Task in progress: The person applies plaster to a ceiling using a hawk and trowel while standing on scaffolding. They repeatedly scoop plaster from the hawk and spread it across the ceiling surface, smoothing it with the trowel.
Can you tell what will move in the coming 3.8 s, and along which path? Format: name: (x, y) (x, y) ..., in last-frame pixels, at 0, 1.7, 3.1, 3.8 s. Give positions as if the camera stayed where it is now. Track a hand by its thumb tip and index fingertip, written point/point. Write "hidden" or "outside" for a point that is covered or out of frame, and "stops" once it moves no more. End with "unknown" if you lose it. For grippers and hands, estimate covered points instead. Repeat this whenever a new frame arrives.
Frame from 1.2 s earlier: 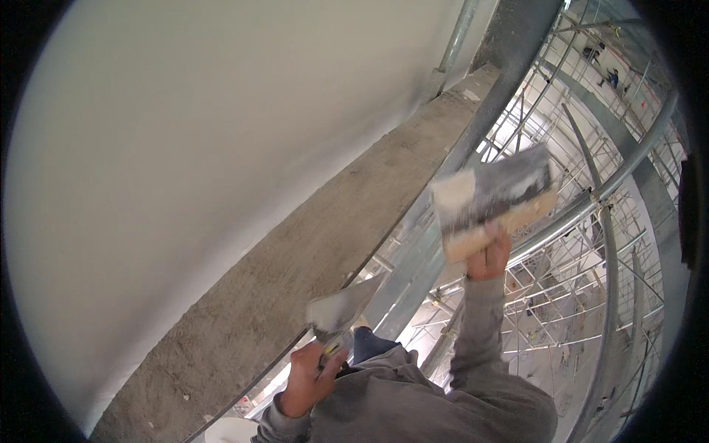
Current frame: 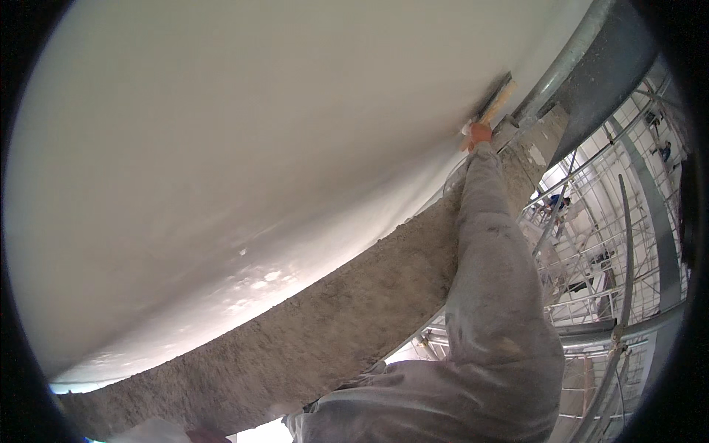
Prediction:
wide plastering blade with wooden grip: (487, 111) (262, 197) (482, 303) (594, 221)
putty knife with yellow handle: (155, 432) hidden (240, 386) (73, 393)
right hand: (463, 143)/(467, 132) (244, 230)/(252, 216) (424, 361)/(464, 321) (532, 271)/(546, 254)

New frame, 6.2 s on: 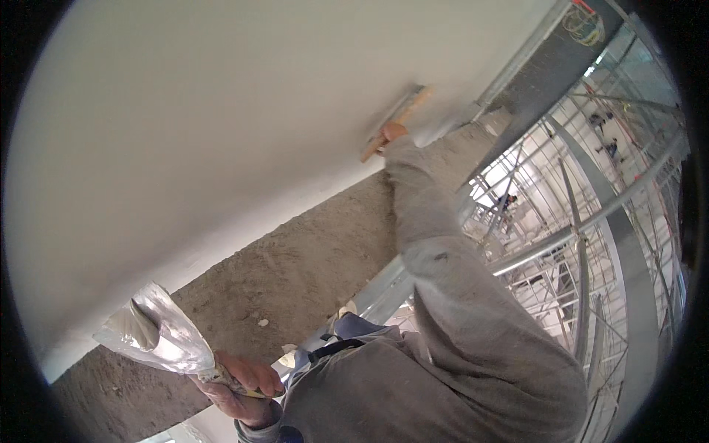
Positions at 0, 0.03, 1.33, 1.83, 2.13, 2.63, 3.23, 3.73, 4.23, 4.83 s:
wide plastering blade with wooden grip: (394, 120) (388, 118) (523, 182) (495, 213) (523, 194) (536, 165) (474, 107) (459, 104) (448, 110) (389, 122)
putty knife with yellow handle: (166, 338) (165, 334) (448, 202) (493, 163) (454, 173) (320, 249) (271, 279) hidden hidden (180, 356)
left hand: (200, 386)/(218, 356) (200, 384)/(217, 354) (464, 234)/(458, 242) (499, 188)/(496, 193) (468, 199)/(456, 193) (363, 279)/(331, 265) (310, 313)/(328, 293) (352, 288)/(354, 261) (321, 334)/(341, 303) (235, 383)/(250, 346)
right hand: (379, 138)/(380, 135) (375, 139)/(376, 135) (497, 207)/(500, 190) (495, 234)/(492, 221) (524, 211)/(522, 207) (531, 174)/(530, 168) (465, 111)/(467, 112) (447, 108)/(449, 111) (434, 125)/(438, 123) (379, 139)/(383, 138)

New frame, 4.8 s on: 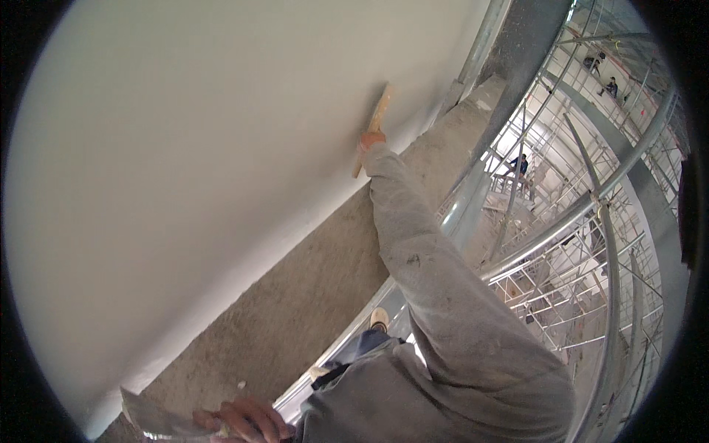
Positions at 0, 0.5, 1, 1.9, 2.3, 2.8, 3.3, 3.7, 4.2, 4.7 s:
wide plastering blade with wooden grip: (373, 126) (286, 161) (392, 133) (507, 236) (543, 179) (492, 137) (469, 153) (495, 155) (470, 117) (436, 147)
putty knife with yellow handle: (164, 421) (172, 397) (209, 382) (458, 237) (335, 291) (299, 368) (220, 416) (207, 401) (263, 359) (397, 285)
left hand: (210, 438)/(214, 414) (204, 423)/(226, 410) (237, 424)/(243, 392) (452, 286)/(453, 288) (360, 324)/(341, 297) (359, 379)/(319, 363) (282, 429)/(254, 409) (257, 425)/(235, 400) (327, 378)/(307, 359) (429, 273)/(412, 279)
right hand: (367, 148)/(371, 146) (278, 185)/(289, 174) (365, 226)/(364, 204) (481, 259)/(478, 242) (539, 199)/(540, 178) (506, 146)/(491, 133) (489, 166)/(477, 153) (517, 165)/(505, 154) (502, 121)/(481, 113) (461, 139)/(448, 121)

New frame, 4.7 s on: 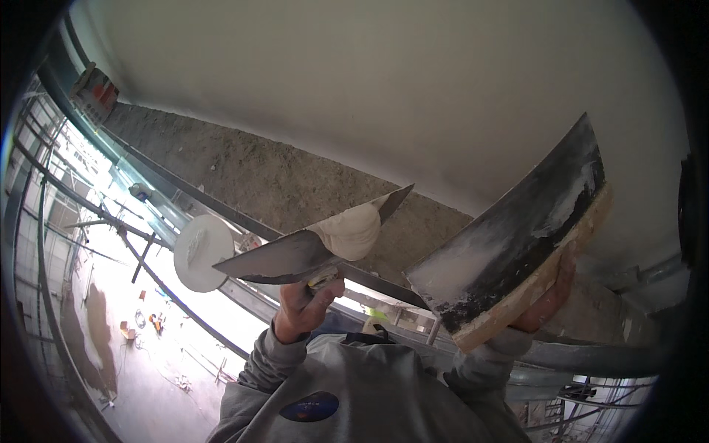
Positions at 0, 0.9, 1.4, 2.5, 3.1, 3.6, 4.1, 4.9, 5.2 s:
wide plastering blade with wooden grip: (521, 246) (495, 236) (454, 228) (310, 179) (413, 212) (589, 94) (400, 63) (399, 79) (358, 69)
putty knife with yellow handle: (314, 249) (327, 244) (252, 214) (213, 175) (258, 196) (220, 242) (180, 245) (219, 302) (234, 321)
left hand: (335, 283)/(334, 276) (319, 258)/(312, 231) (262, 230)/(254, 213) (217, 228)/(233, 225) (279, 266)/(288, 249) (248, 291)/(249, 274) (198, 278)/(199, 265) (243, 324)/(243, 314) (263, 344)/(256, 333)
right hand: (548, 268)/(566, 243) (550, 243)/(530, 212) (466, 249)/(496, 231) (351, 221)/(312, 178) (447, 237)/(434, 203) (640, 142)/(634, 114) (406, 119)/(374, 109) (400, 131)/(383, 120) (368, 117)/(349, 109)

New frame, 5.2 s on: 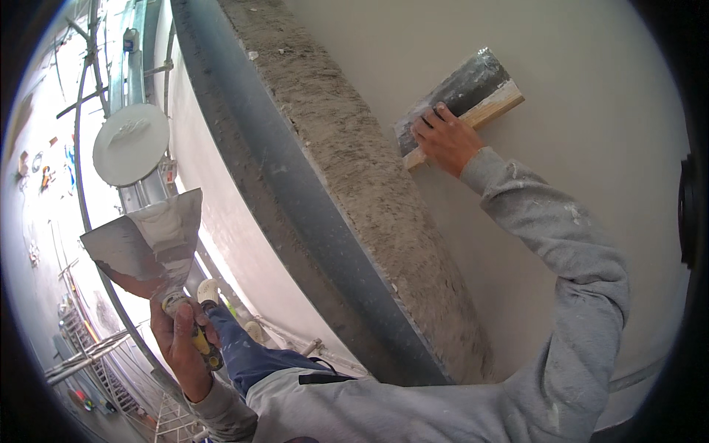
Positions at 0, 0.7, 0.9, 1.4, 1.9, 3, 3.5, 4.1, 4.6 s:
wide plastering blade with wooden grip: (460, 109) (452, 106) (443, 102) (484, 188) (582, 254) (591, 293) (564, 167) (422, 90) (440, 137)
putty knife with yellow handle: (153, 247) (161, 251) (153, 257) (174, 264) (227, 262) (520, 277) (88, 154) (94, 242) (94, 282)
left hand: (180, 304)/(172, 282) (189, 303)/(183, 285) (184, 309)/(178, 290) (203, 322)/(192, 294) (251, 343)/(246, 317) (466, 395)/(466, 339) (87, 290)/(117, 227) (109, 302)/(114, 277) (126, 338)/(135, 328)
right hand: (431, 146)/(421, 128) (421, 144)/(414, 131) (412, 140)/(415, 133) (456, 223)/(457, 216) (551, 281)/(551, 260) (568, 324)/(594, 282) (577, 179)/(565, 141) (400, 128)/(392, 117) (420, 175)/(416, 166)

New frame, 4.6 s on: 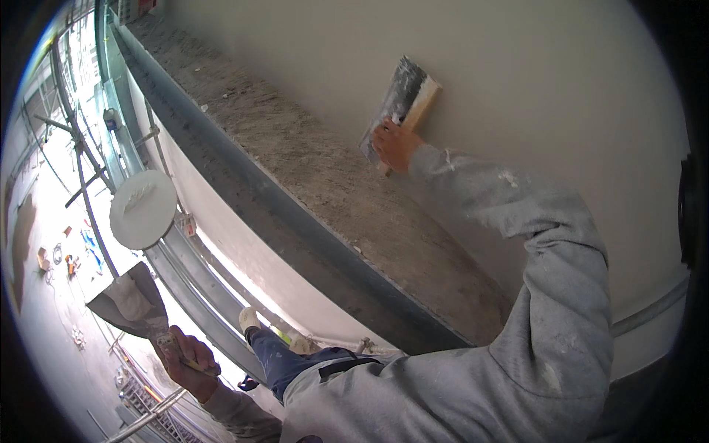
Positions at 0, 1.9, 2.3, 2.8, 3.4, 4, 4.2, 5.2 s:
wide plastering blade with wooden grip: (401, 114) (638, 350) hidden outside outside outside (492, 440) (510, 437)
putty knife with yellow handle: (135, 305) (300, 158) (320, 159) (334, 177) (480, 306) (524, 334) (534, 338) (500, 424)
left hand: (165, 344)/(173, 335) (256, 174)/(297, 173) (272, 164)/(315, 168) (302, 185)/(337, 188) (463, 322)/(468, 315) (509, 358)/(507, 351) (515, 368)/(513, 367) (472, 410)/(506, 406)
right hand: (394, 154)/(388, 147) (620, 340)/(628, 317) unknown

